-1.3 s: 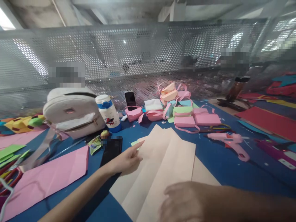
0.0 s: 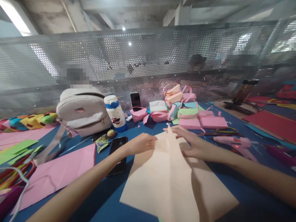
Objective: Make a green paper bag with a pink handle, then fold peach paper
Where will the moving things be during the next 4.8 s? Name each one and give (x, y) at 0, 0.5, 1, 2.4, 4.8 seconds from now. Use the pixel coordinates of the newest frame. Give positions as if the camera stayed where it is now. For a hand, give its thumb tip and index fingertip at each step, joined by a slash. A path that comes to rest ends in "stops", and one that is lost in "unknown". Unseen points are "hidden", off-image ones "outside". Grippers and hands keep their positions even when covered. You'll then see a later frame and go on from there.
creased peach paper sheet: (164, 168) (166, 175) (165, 180) (160, 180) (175, 183)
left hand: (159, 148)/(156, 147) (145, 136)/(155, 130) (180, 213)/(189, 199) unknown
right hand: (175, 153)/(165, 133) (179, 159)/(176, 153) (180, 160)/(171, 143) (176, 184)/(161, 167) unknown

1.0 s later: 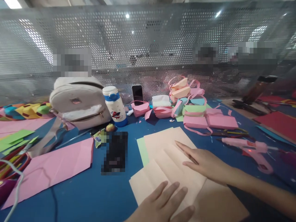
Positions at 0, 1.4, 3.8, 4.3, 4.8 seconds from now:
creased peach paper sheet: (167, 183) (162, 183) (179, 189) (175, 172) (177, 178)
right hand: (184, 161)/(174, 142) (180, 189)/(164, 168) unknown

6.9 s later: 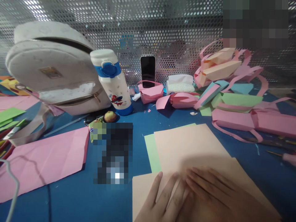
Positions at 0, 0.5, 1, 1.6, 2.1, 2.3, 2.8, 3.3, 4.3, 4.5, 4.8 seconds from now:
creased peach paper sheet: (192, 196) (193, 198) (198, 208) outside outside outside (236, 212) (238, 215) (232, 211) (217, 194) (208, 187)
left hand: (180, 206)/(189, 189) (183, 208)/(189, 191) (156, 202)/(156, 181) (170, 164)/(166, 165) (171, 167)/(169, 164) (170, 168)/(169, 163) (169, 169)/(171, 158) (170, 170)/(172, 159) (169, 170)/(168, 165) (169, 174)/(168, 171) (158, 167)/(157, 175)
right hand: (205, 220)/(189, 180) (205, 217)/(191, 182) (202, 198)/(193, 171) (201, 183)/(204, 191) (198, 181)/(191, 179) (197, 180)/(190, 178) (195, 168)/(191, 168) (196, 168)/(192, 168) (194, 171)/(194, 175) (187, 163)/(192, 170) (180, 159)/(182, 166)

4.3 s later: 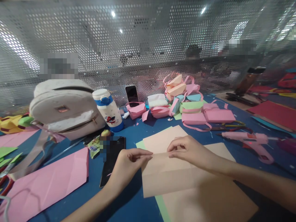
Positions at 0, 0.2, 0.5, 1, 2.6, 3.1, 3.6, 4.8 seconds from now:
creased peach paper sheet: (189, 169) (185, 166) (183, 166) (182, 166) (183, 165) (182, 166) (182, 167) (189, 171)
left hand: (152, 156)/(153, 156) (154, 162)/(155, 163) (148, 162)/(148, 169) (163, 182)/(172, 178) (195, 178)/(203, 172) unknown
right hand: (168, 154)/(169, 157) (166, 152)/(170, 157) (163, 154)/(166, 158) (167, 154)/(164, 160) (168, 156)/(167, 160) (161, 162)/(158, 158) unknown

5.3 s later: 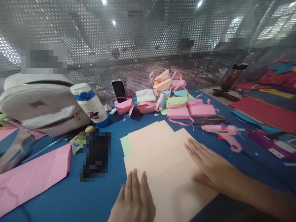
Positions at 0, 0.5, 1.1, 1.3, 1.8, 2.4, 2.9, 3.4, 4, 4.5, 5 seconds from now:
creased peach paper sheet: (166, 164) (165, 156) (160, 164) (159, 162) (163, 169) (164, 165) (163, 167) (165, 166) (161, 164) (163, 170) (167, 172)
left hand: (143, 191)/(145, 176) (138, 184)/(147, 171) (122, 189)/(134, 181) (122, 186)/(137, 177) (132, 160)/(126, 167) (134, 163)/(130, 167) (133, 166)/(139, 162) (133, 168)/(135, 164) (131, 167)/(130, 163) (133, 157)/(133, 166) (137, 157)/(135, 165)
right hand: (190, 179)/(185, 146) (167, 172)/(159, 164) (177, 159)/(172, 160) (176, 157)/(173, 162) (182, 156)/(184, 154) (172, 159)/(171, 156) (167, 157)/(163, 158) (168, 158)/(166, 158) (163, 157)/(155, 149) (161, 161)/(157, 153) (151, 151)/(161, 144)

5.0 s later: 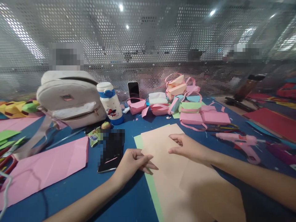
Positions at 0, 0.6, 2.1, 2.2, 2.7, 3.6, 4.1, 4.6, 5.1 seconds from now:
creased peach paper sheet: (186, 173) (181, 170) (180, 178) (179, 177) (178, 175) (180, 172) (181, 172) (181, 172) (183, 174)
left hand: (158, 154)/(152, 162) (153, 144)/(147, 156) (170, 206)/(177, 187) (169, 209)/(175, 183) (162, 193)/(173, 181) (162, 204)/(175, 182) (163, 205)/(176, 183) (163, 205)/(177, 185) (164, 209)/(177, 186)
right hand: (167, 151)/(178, 145) (165, 153)/(157, 136) (168, 179)/(154, 162) (169, 175)/(154, 161) (190, 204)/(168, 174) (158, 141)/(154, 130) (186, 191)/(175, 163) outside/(218, 192) (209, 183)/(203, 177)

